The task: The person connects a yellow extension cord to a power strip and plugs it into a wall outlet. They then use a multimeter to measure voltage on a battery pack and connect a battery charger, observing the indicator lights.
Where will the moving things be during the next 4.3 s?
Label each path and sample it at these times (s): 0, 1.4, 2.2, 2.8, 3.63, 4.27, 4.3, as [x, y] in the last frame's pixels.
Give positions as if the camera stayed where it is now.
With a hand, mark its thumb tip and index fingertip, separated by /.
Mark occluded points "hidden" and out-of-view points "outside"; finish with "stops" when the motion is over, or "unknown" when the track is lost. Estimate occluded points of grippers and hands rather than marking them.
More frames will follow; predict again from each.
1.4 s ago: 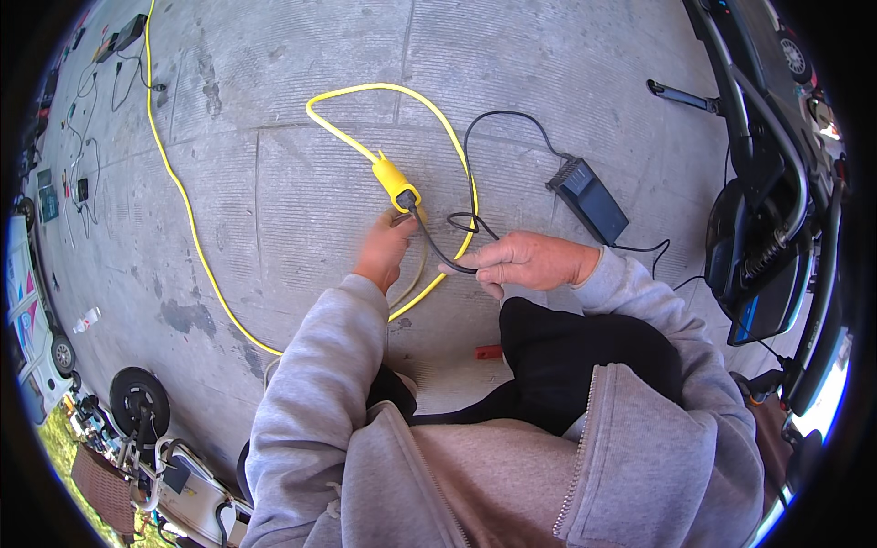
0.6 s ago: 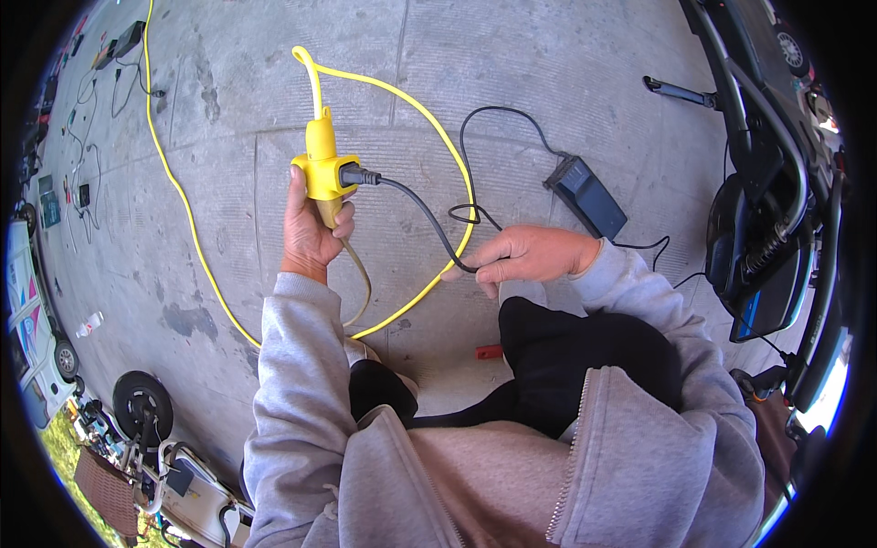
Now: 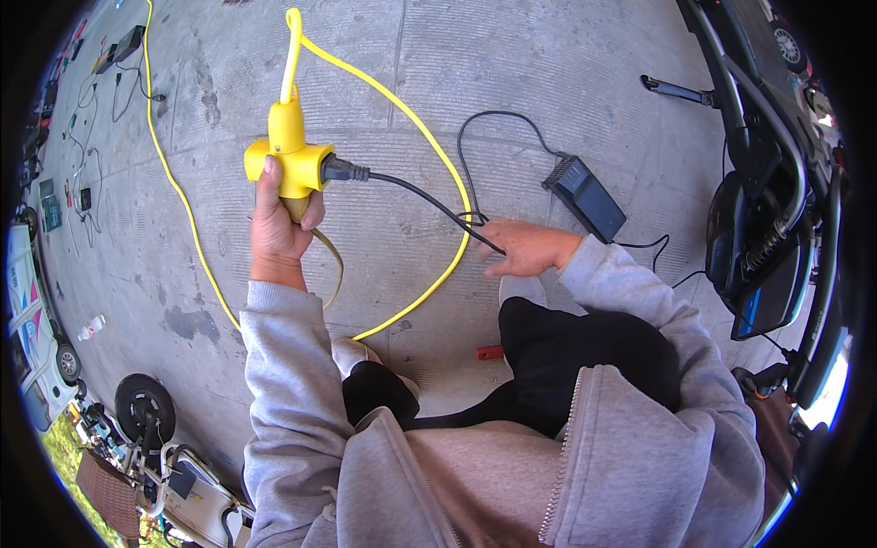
yellow extension cord with multi-way socket: [289, 162] [319, 172] [337, 171] [346, 170] [419, 191] stops
black battery charger cord with plug: [425, 196] [428, 169] [439, 173] [445, 172] [469, 200] stops
white power strip with beige cord: [334, 256] [361, 266] [369, 267] [373, 269] [419, 250] stops
left hand: [261, 158]/[309, 154] [310, 159]/[332, 172] [333, 159]/[346, 174] [340, 159]/[355, 173] [419, 176]/[432, 192] stops
right hand: [489, 275]/[474, 250] [487, 209]/[483, 185] [479, 211]/[484, 197] [481, 211]/[485, 192] [470, 216]/[467, 193] stops

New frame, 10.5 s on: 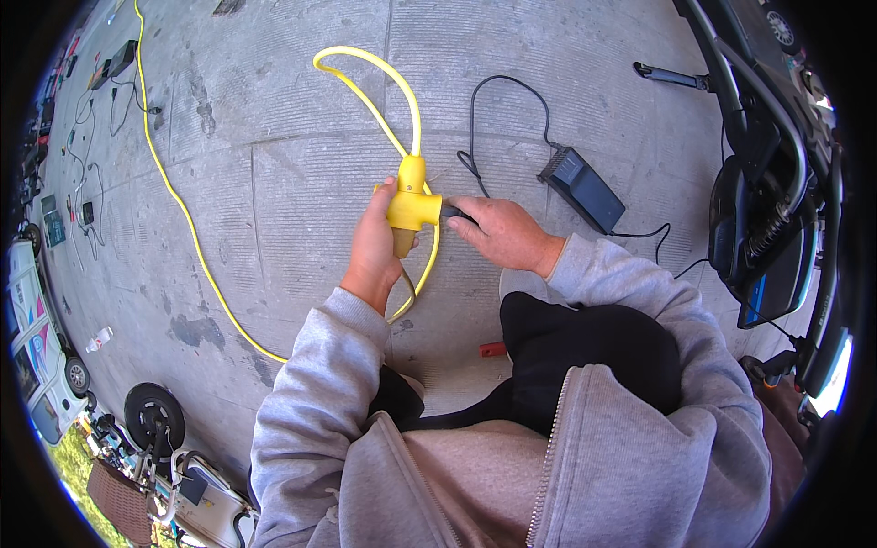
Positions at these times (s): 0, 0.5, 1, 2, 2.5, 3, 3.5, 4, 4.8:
yellow extension cord with multi-way socket: [412, 205] [412, 207] [412, 206] [415, 207] [442, 171] [450, 164] [448, 171] [443, 179] [431, 187]
black battery charger cord with plug: [454, 211] [453, 211] [453, 210] [454, 211] [464, 202] [465, 201] [465, 212] [469, 222] [462, 208]
white power strip with beige cord: [403, 251] [403, 250] [403, 250] [404, 251] [268, 389] [268, 390] [268, 388] [265, 387] [400, 276]
left hand: [387, 178]/[403, 188] [388, 178]/[404, 189] [387, 179]/[403, 189] [388, 178]/[405, 189] [433, 182]/[437, 186] [445, 184]/[437, 173] [444, 189]/[437, 187] [440, 195]/[433, 194] [429, 197]/[427, 200]
right hand: [452, 224]/[458, 213] [454, 225]/[453, 207] [452, 225]/[457, 213] [453, 224]/[460, 218] [482, 194]/[481, 195] [477, 186]/[472, 196] [473, 197]/[470, 208] [469, 202]/[470, 213] [455, 207]/[464, 224]

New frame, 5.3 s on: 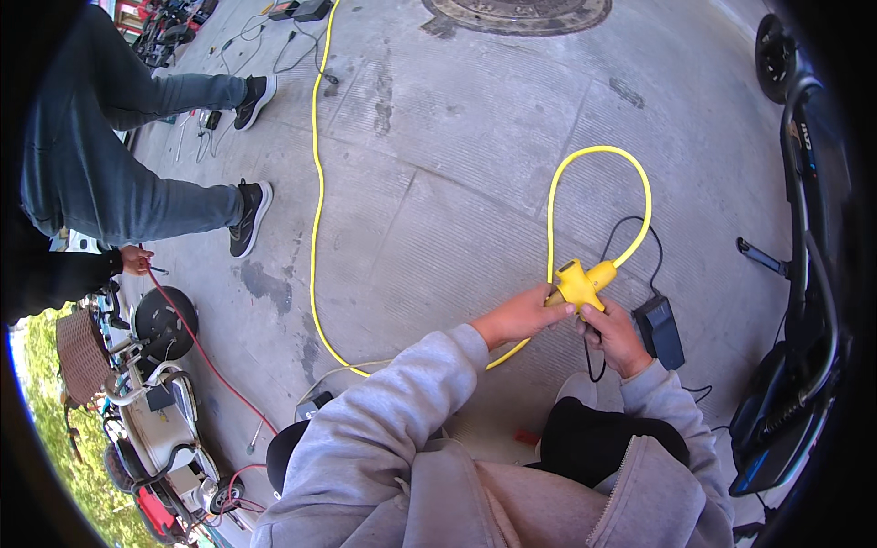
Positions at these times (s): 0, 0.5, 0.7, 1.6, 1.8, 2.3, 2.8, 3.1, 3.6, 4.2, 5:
yellow extension cord with multi-way socket: [581, 285] [587, 287] [589, 282] outside stops
black battery charger cord with plug: [589, 336] [590, 338] [589, 333] [553, 240] [553, 240] hidden hidden hidden hidden hidden hidden
white power strip with beige cord: [349, 366] [556, 301] [555, 296] [400, 205] [207, 314] hidden hidden hidden hidden hidden outside
left hand: [575, 307]/[568, 306] [573, 316]/[573, 320] [565, 313]/[558, 318] [301, 214]/[351, 181] [76, 326]/[125, 298] unknown
right hand: [585, 306]/[576, 308] [586, 305]/[576, 305] [587, 298]/[575, 302] [419, 314]/[420, 274] [299, 446]/[299, 412] [172, 524]/[168, 514] [99, 474]/[100, 467] unknown

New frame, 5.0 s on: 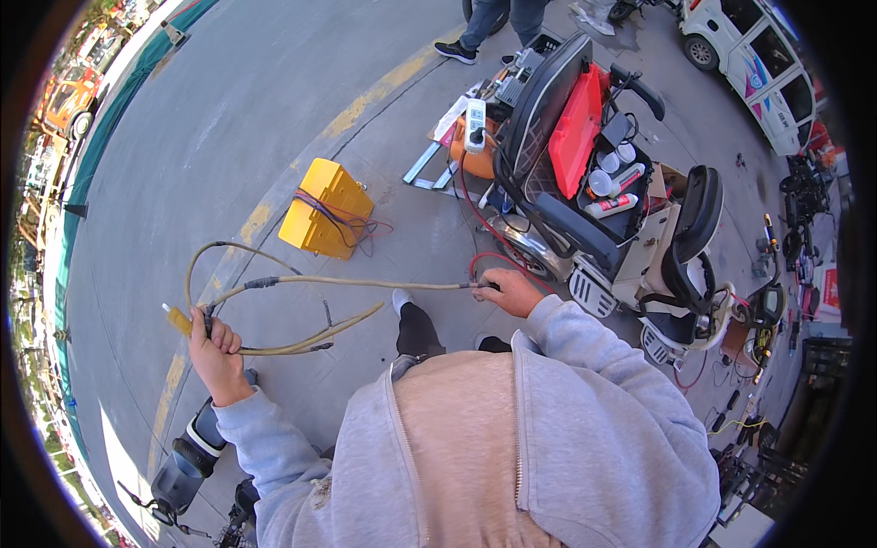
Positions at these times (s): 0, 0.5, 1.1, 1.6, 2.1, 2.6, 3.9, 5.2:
white power strip with beige cord: [274, 282] [347, 203] [456, 133] [463, 126] [428, 102] [397, 107] [428, 112] [284, 102]
black air compressor plug: [477, 137] [467, 119] [458, 126] [459, 116] [485, 107] [516, 116] hidden hidden
left hand: [188, 308]/[203, 310] [322, 138]/[315, 162] [451, 124]/[462, 138] [462, 127]/[465, 138] [427, 97]/[430, 118] [388, 89]/[400, 113] [314, 38]/[312, 66] unknown
right hand: [475, 294]/[486, 289] [477, 141]/[478, 129] [466, 142]/[470, 145] [456, 137]/[465, 146] [483, 131]/[491, 132] [494, 134]/[521, 126] [477, 310]/[482, 312] [414, 248]/[423, 256]

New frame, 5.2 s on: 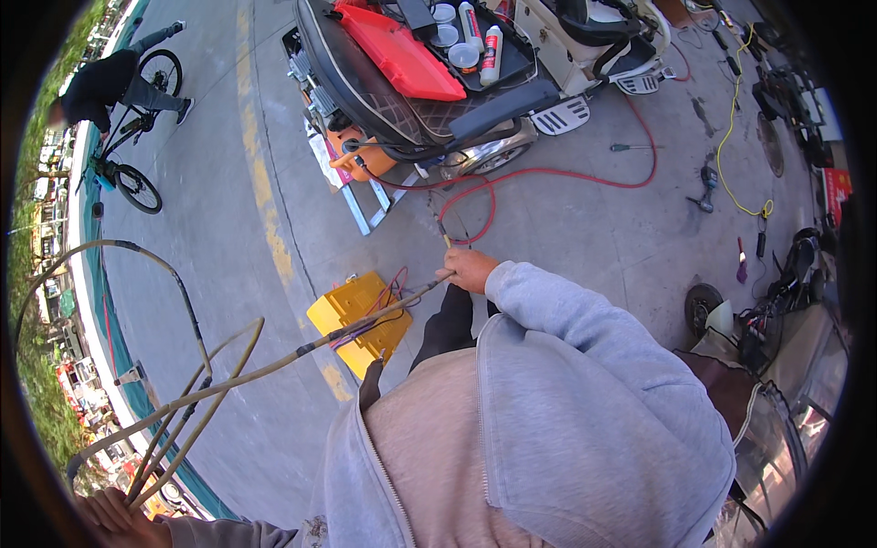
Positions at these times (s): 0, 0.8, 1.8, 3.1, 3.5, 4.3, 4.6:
white power strip with beige cord: [247, 377] [302, 212] [448, 249] [230, 300] [254, 332] [241, 222] [226, 218]
right hand: [438, 280]/[450, 273] [530, 257]/[543, 256] [500, 199]/[472, 232] [455, 241]/[467, 262] [590, 220]/[611, 229] [551, 179]/[562, 215] [536, 199]/[542, 235]

